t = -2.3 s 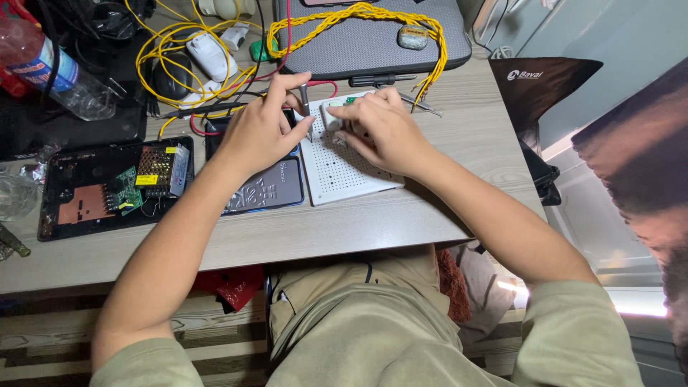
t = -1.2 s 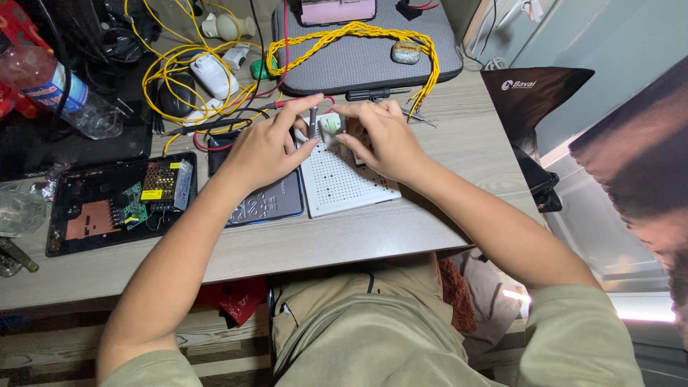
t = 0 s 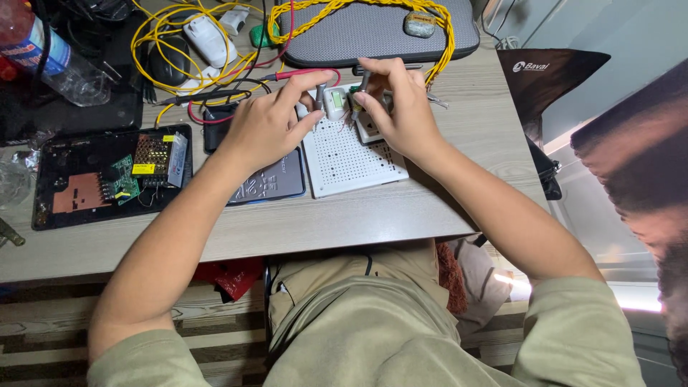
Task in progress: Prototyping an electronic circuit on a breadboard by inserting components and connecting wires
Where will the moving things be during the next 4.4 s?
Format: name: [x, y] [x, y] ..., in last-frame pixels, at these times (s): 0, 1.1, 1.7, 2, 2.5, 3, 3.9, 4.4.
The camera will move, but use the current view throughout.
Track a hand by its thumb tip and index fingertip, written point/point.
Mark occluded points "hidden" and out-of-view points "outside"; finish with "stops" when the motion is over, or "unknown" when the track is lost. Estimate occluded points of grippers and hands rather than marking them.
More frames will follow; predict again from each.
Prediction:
gray precision screwdriver: [319, 101] [321, 102] [317, 98] [314, 96] [312, 94] [308, 92] [320, 100] [314, 96]
gray precision screwdriver: [362, 88] [356, 94] [359, 90] [345, 107] [352, 98] [358, 90] [352, 95] [346, 107]
left hand: [314, 116]/[325, 76] [317, 117]/[324, 75] [316, 114]/[319, 69] [312, 115]/[313, 70] [308, 112]/[310, 66] [308, 109]/[303, 56] [317, 119]/[323, 71] [311, 117]/[315, 70]
right hand: [357, 96]/[363, 63] [351, 104]/[354, 75] [353, 103]/[356, 73] [347, 113]/[342, 88] [346, 117]/[342, 97] [354, 100]/[357, 71] [350, 105]/[356, 76] [344, 116]/[345, 87]

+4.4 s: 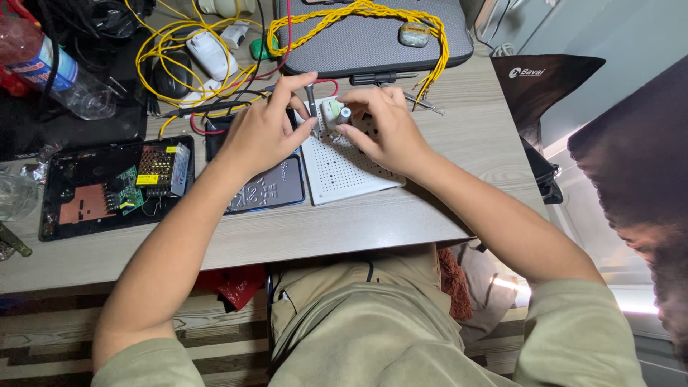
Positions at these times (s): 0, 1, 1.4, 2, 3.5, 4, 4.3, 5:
left hand: [309, 126]/[312, 81] [316, 122]/[314, 89] [317, 133]/[317, 94] [323, 137]/[324, 87] [321, 135]/[325, 91] [314, 131]/[315, 83] [311, 129]/[311, 82] [309, 126]/[309, 83]
right hand: [341, 125]/[341, 97] [343, 121]/[344, 98] [348, 112]/[350, 99] [338, 121]/[345, 115] [338, 128]/[336, 98] [341, 118]/[347, 94] [342, 122]/[345, 103] [336, 134]/[335, 105]

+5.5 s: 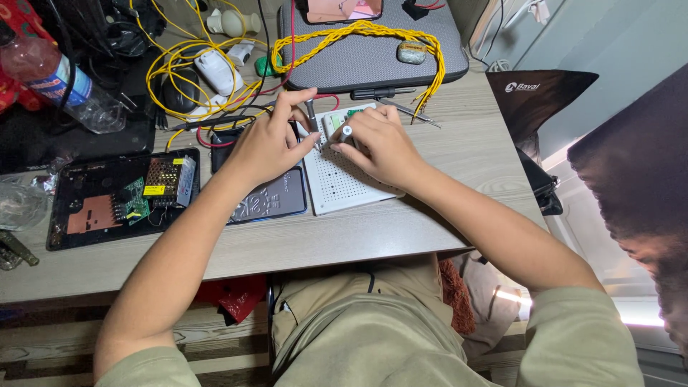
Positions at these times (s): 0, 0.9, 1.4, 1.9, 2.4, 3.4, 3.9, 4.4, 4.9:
right hand: [337, 145]/[338, 137] [336, 146]/[338, 140] [336, 151]/[339, 145] [336, 152]/[337, 147] [336, 152]/[337, 145] [339, 145]/[328, 106] stops

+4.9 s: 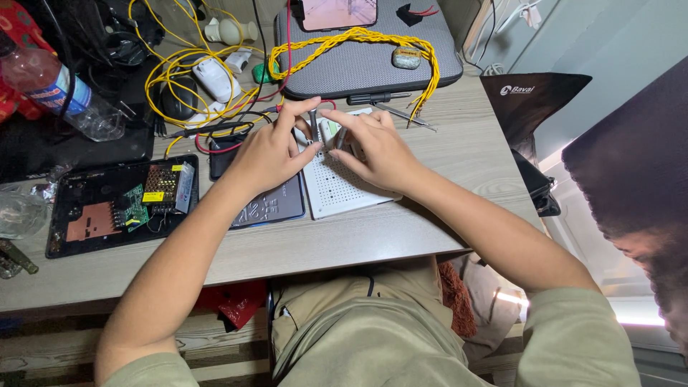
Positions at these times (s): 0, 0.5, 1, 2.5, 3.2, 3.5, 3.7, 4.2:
right hand: [333, 152]/[325, 109] [335, 151]/[326, 112] [334, 155]/[322, 121] [334, 156]/[322, 122] [334, 155]/[320, 120] [331, 155]/[316, 122] [334, 151]/[325, 110] [335, 153]/[325, 113]

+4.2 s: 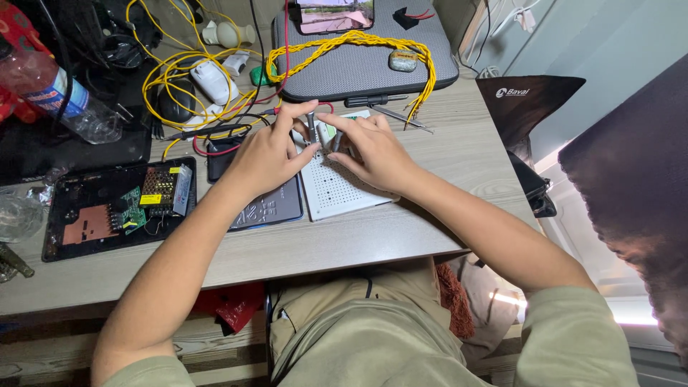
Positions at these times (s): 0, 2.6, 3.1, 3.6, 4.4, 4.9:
gray precision screwdriver: [312, 129] [285, 119] [285, 119] [285, 119] [268, 80] [318, 89]
gray precision screwdriver: [337, 142] [327, 128] [327, 128] [332, 123] [337, 117] [330, 100]
left hand: [312, 151]/[312, 108] [490, 267]/[533, 266] [441, 245]/[437, 223] [457, 210]/[459, 129] [283, 85]/[285, 93] [343, 141]/[319, 77]

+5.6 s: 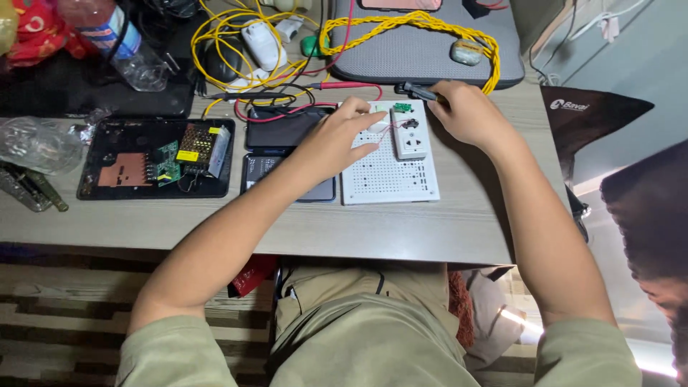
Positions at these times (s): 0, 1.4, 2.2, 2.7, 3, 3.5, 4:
gray precision screwdriver: [424, 95] hidden [436, 108] stops
long single yellow wire: hidden [392, 69] [448, 246] [465, 200] [465, 187] [429, 253] [425, 231]
loose coil of yellow wire: [242, 51] [264, 59] [255, 59] [256, 55] [262, 71] [251, 70] [251, 70]
left hand: [374, 147]/[384, 120] [391, 120]/[411, 122] [350, 93]/[331, 82] [266, 27]/[252, 45] [211, 13]/[216, 34] [435, 168]/[409, 189] [449, 161]/[412, 181]
right hand: [432, 106]/[431, 94] [448, 87]/[400, 94] outside outside outside [443, 246]/[437, 203] [420, 244]/[409, 218]

